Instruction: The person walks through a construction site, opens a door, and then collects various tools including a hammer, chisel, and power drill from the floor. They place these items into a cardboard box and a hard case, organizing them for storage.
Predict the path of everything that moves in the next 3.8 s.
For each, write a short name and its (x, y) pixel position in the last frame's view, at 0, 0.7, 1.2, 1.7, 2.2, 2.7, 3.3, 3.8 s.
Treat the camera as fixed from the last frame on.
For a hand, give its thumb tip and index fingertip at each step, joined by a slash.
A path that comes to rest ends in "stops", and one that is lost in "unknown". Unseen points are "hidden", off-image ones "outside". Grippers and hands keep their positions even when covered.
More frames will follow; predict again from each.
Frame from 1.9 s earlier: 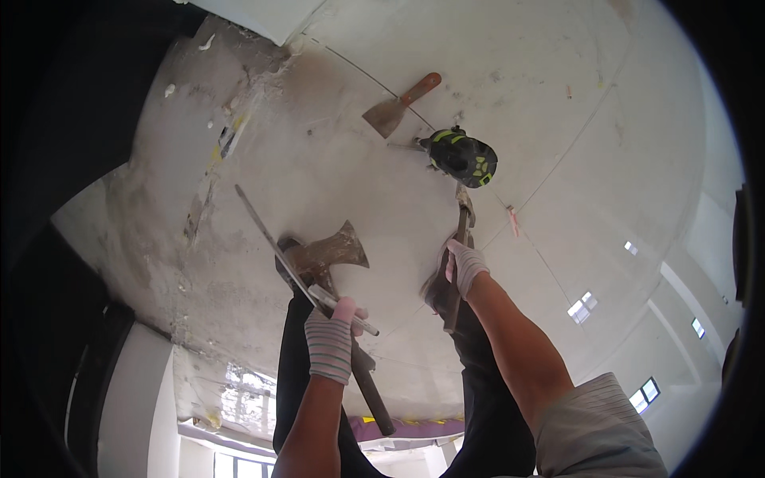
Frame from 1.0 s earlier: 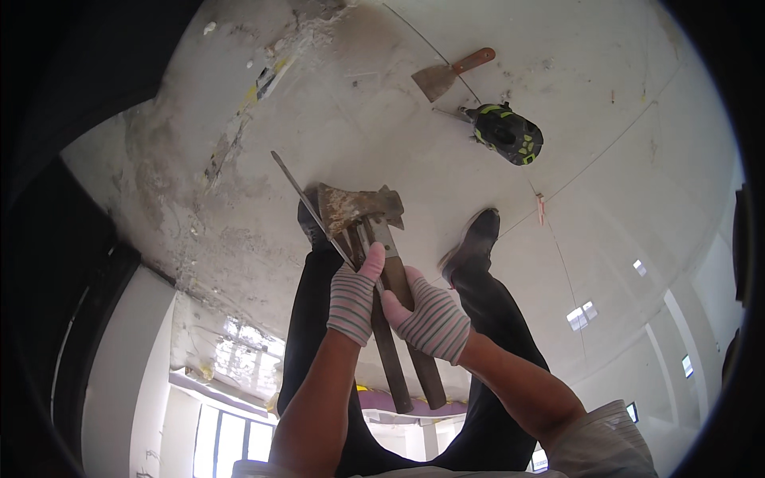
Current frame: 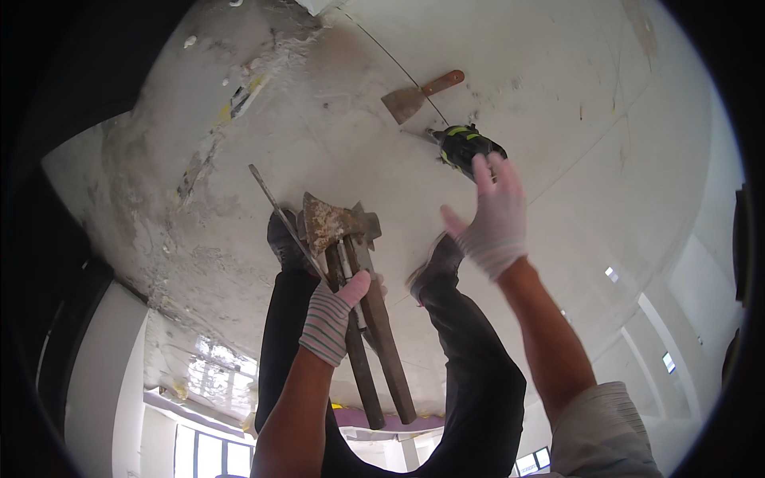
hatchet and metal chisel bunch: (344, 296) (353, 319) (258, 449) (218, 469) (247, 476) (110, 419) hidden hidden
rusty wooden-handled hatchet: (373, 301) (379, 314) (266, 448) (223, 468) (252, 476) (111, 421) hidden hidden
black and green laser level: (469, 151) (459, 193) (394, 386) (120, 461) hidden hidden hidden hidden
left hand: (364, 274)/(371, 277) (357, 297)/(370, 292) (231, 440)/(248, 427) (204, 461)/(210, 453) (245, 476)/(253, 469) (108, 425)/(117, 421) unknown
right hand: (452, 214)/(477, 165) (474, 211)/(479, 167) (429, 391)/(419, 347) outside/(79, 445) unknown

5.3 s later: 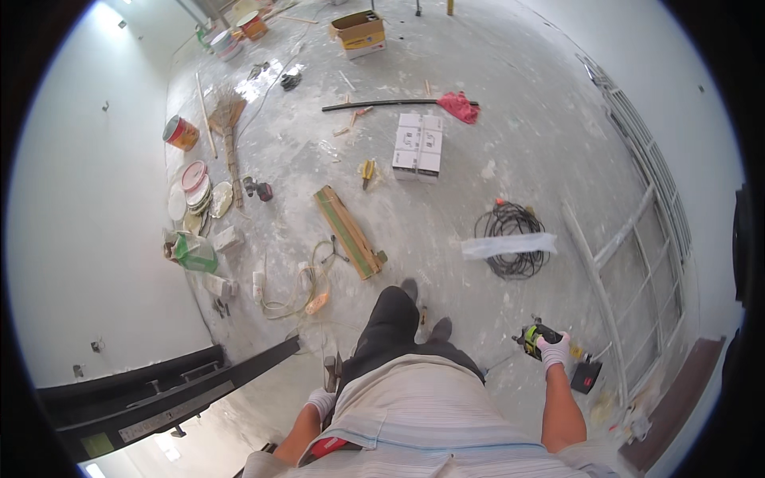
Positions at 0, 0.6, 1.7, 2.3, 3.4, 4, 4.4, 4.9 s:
hatchet and metal chisel bunch: (327, 388) (288, 256) (281, 69) (325, 19) (348, 37) (349, 33) (346, 25) (346, 25)
rusty wooden-handled hatchet: (337, 385) (293, 235) (292, 49) (327, 5) (345, 25) (351, 25) stops
black and green laser level: (538, 341) (497, 222) (433, 39) (389, 47) (355, 45) (356, 47) (360, 44) (364, 60)
left hand: (341, 398)/(334, 399) (305, 250)/(301, 256) (291, 67)/(287, 73) (331, 18)/(326, 22) (349, 36)/(347, 38) (348, 33)/(346, 35) (339, 22)/(339, 24) (335, 53)/(334, 56)
right hand: (537, 343)/(556, 337) (500, 215)/(519, 209) (431, 35)/(444, 33) (383, 40)/(400, 39) (349, 39)/(365, 38) (351, 41)/(366, 40) (355, 39)/(368, 39) (360, 54)/(374, 55)

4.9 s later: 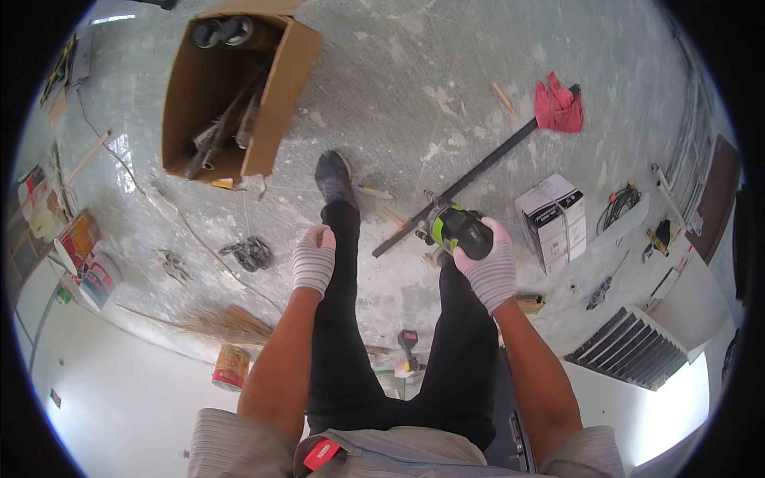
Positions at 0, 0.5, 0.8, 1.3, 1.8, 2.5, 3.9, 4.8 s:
black and green laser level: (459, 231) (495, 218) (507, 207) stops
small red and white glue bottle: (442, 218) (442, 218) (442, 218) (442, 218) (442, 218) hidden (405, 259) hidden
short wooden wedge: hidden (434, 232) (434, 232) (434, 232) (434, 232) (429, 230) (421, 247) (508, 94)
left hand: (328, 231)/(328, 228) (384, 257)/(385, 257) (407, 260)/(404, 262) (393, 233)/(388, 238) (389, 216)/(378, 224) (397, 230)/(388, 224) (400, 233)/(393, 227) (407, 213)/(399, 214)
right hand: (462, 249)/(487, 220) (495, 229)/(511, 211) (508, 216)/(524, 201) (502, 219)/(516, 202) (445, 225)/(454, 221) (433, 236)/(439, 232) (410, 248)/(412, 250) (505, 108)/(515, 100)

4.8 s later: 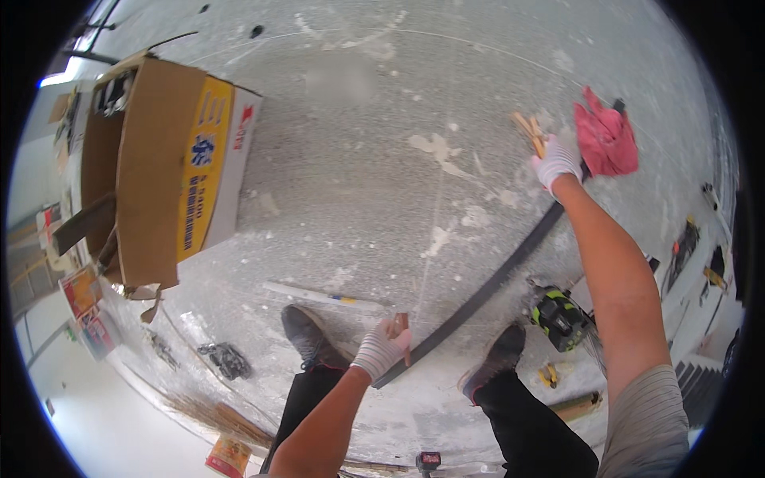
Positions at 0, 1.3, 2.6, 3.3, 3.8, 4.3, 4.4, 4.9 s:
pair of wooden wedges: (400, 331) (33, 208) hidden hidden hidden hidden hidden hidden
short wooden wedge: (537, 134) (51, 203) hidden hidden hidden hidden hidden hidden
yellow-handled snips: (549, 376) (549, 376) (549, 376) (549, 376) (538, 374) (521, 402) (522, 426) outside
left hand: (408, 335)/(399, 334) (40, 235)/(58, 242) outside (426, 457)/(420, 464) (408, 431)/(404, 439) (419, 450)/(412, 453) (430, 459)/(421, 458) outside
right hand: (537, 156)/(548, 141) (48, 242)/(78, 221) outside (539, 380)/(529, 384) (541, 361)/(531, 367) (505, 395)/(504, 392) (504, 420)/(500, 413) outside/(439, 469)

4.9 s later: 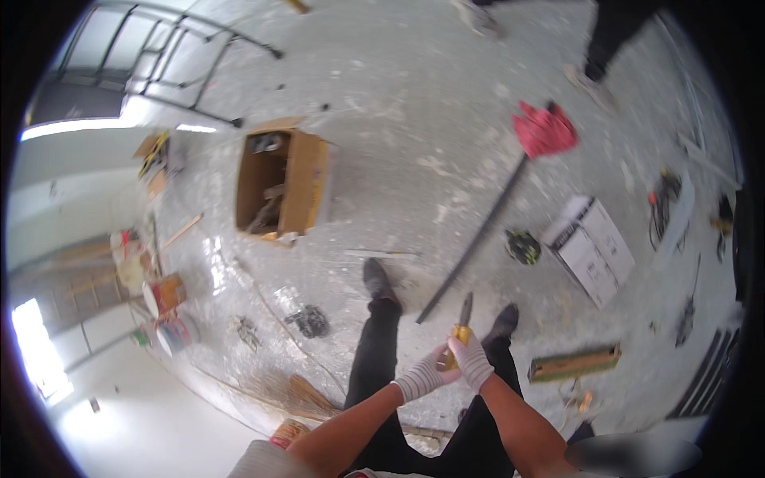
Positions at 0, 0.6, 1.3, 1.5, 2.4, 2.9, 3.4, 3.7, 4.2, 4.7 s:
yellow-handled snips: (459, 335) (335, 311) (257, 245) (256, 235) hidden hidden hidden hidden hidden hidden
left hand: (459, 371)/(452, 348) (367, 338)/(362, 330) (280, 261)/(283, 262) (273, 250)/(271, 251) (395, 315)/(396, 316) (484, 340)/(480, 342) (500, 354)/(492, 353) (487, 377)/(480, 373) (439, 364)/(435, 363) (424, 335)/(424, 336)
right hand: (449, 337)/(450, 333) (360, 324)/(368, 318) (401, 320)/(412, 319) (385, 323)/(397, 323) (466, 354)/(464, 358) (556, 367)/(547, 369) (568, 361)/(562, 361) (551, 323)/(555, 318) (515, 251)/(534, 236) (516, 254)/(532, 240)

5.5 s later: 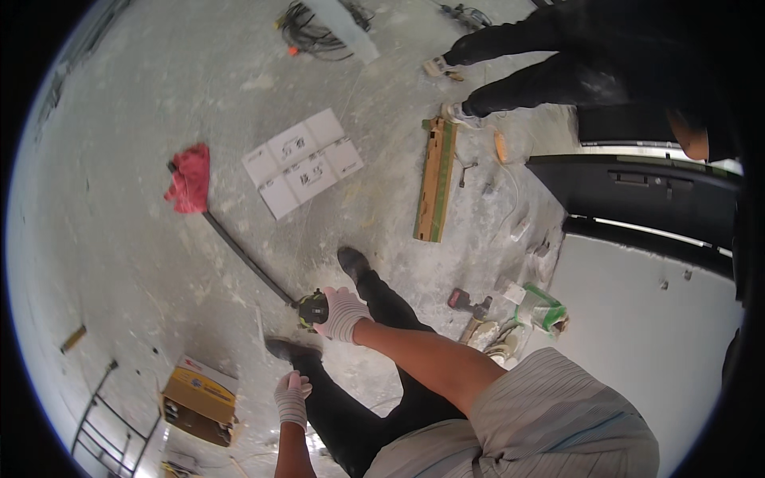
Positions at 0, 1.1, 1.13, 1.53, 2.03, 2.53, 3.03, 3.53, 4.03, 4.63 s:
black and green laser level: (313, 310) (489, 289) (491, 295) (487, 300) (491, 292) (533, 244) (523, 266) (528, 193) (531, 111) (526, 53)
left hand: (294, 373)/(296, 371) (228, 304)/(228, 303) (223, 300)/(223, 300) (193, 235)/(195, 237) (240, 221)/(234, 225) (324, 115)/(311, 128) (326, 108)/(322, 113) (338, 19)/(327, 32) (320, 16)/(314, 28) outside
right hand: (319, 325)/(331, 294) (498, 297)/(516, 292) (499, 300)/(516, 295) (495, 304)/(518, 298) (505, 295)/(517, 300) (548, 247)/(551, 259) (537, 260)/(544, 272) (540, 183)/(548, 198) (541, 101)/(552, 114) (535, 43)/(544, 52)

